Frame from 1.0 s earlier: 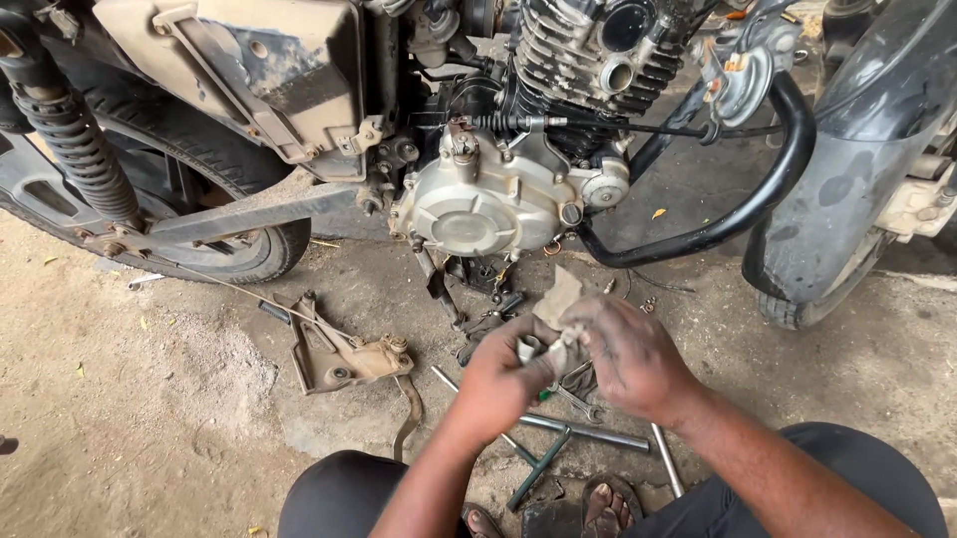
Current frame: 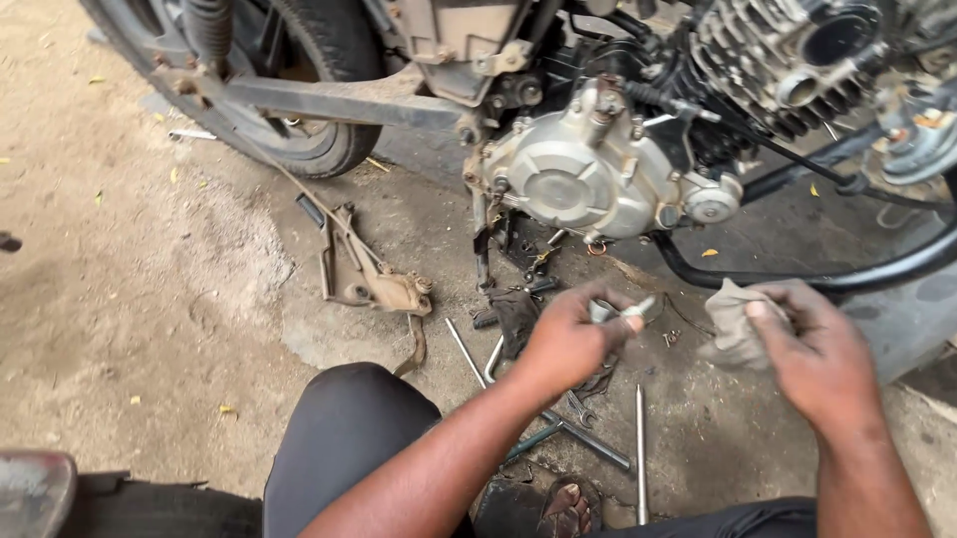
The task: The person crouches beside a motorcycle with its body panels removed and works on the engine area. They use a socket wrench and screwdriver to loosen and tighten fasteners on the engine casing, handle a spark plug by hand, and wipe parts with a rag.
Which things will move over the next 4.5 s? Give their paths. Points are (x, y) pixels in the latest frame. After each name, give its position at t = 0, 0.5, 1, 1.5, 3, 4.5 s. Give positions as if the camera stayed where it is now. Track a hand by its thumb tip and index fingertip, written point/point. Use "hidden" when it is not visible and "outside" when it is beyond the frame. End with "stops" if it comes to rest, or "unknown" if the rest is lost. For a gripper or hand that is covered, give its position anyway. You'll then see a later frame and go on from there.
spark plug: (639, 309) (642, 343) (651, 347) (672, 353) (678, 350) (677, 342)
grey cloth rag: (737, 324) (657, 390) (669, 394) (685, 395) (682, 386) (683, 419)
tubular spark plug socket wrench: (601, 317) (622, 348) (619, 352) (602, 373) (629, 345) (618, 364)
left hand: (639, 321)/(630, 317) (641, 352)/(635, 328) (652, 361)/(643, 338) (660, 354)/(666, 352) (671, 368)/(668, 354) (669, 341)/(677, 336)
right hand: (741, 310)/(739, 299) (671, 318)/(667, 326) (673, 319)/(668, 336) (702, 351)/(684, 345) (720, 350)/(708, 326) (698, 353)/(689, 329)

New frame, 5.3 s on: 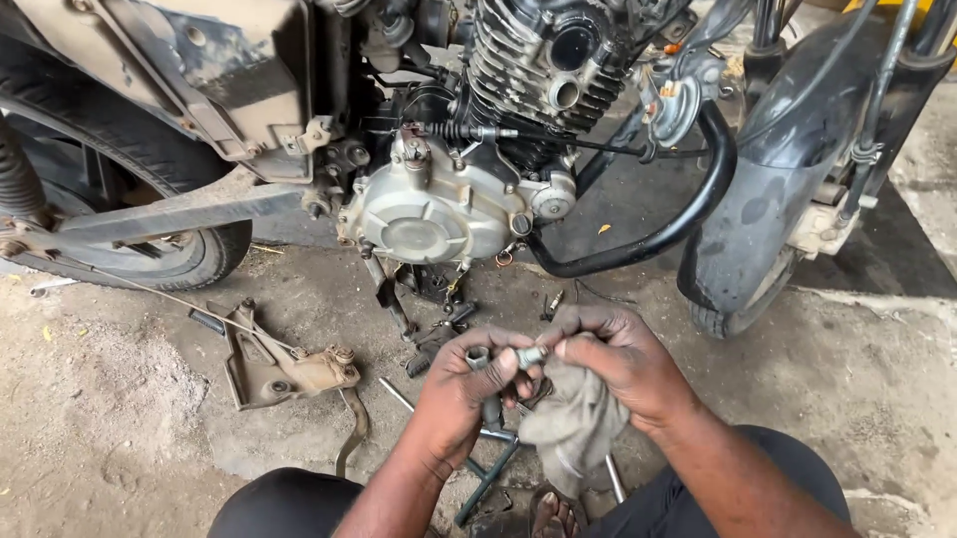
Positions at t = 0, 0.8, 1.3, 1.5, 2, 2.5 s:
spark plug: (528, 356) (580, 342) (507, 332) (472, 324) (420, 315) (440, 325)
grey cloth rag: (574, 423) (541, 396) (541, 396) (514, 379) (511, 378) (526, 379)
tubular spark plug socket wrench: (486, 386) (473, 387) (480, 364) (455, 377) (429, 377) (440, 383)
left hand: (520, 359)/(532, 346) (484, 332)/(485, 332) (522, 355)/(521, 346) (489, 339)/(487, 317) (436, 322)/(437, 306) (442, 316)/(456, 304)
right hand: (562, 351)/(550, 345) (595, 317)/(577, 333) (529, 320)/(517, 335) (516, 402)/(501, 380) (556, 401)/(556, 400) (534, 434)/(521, 388)

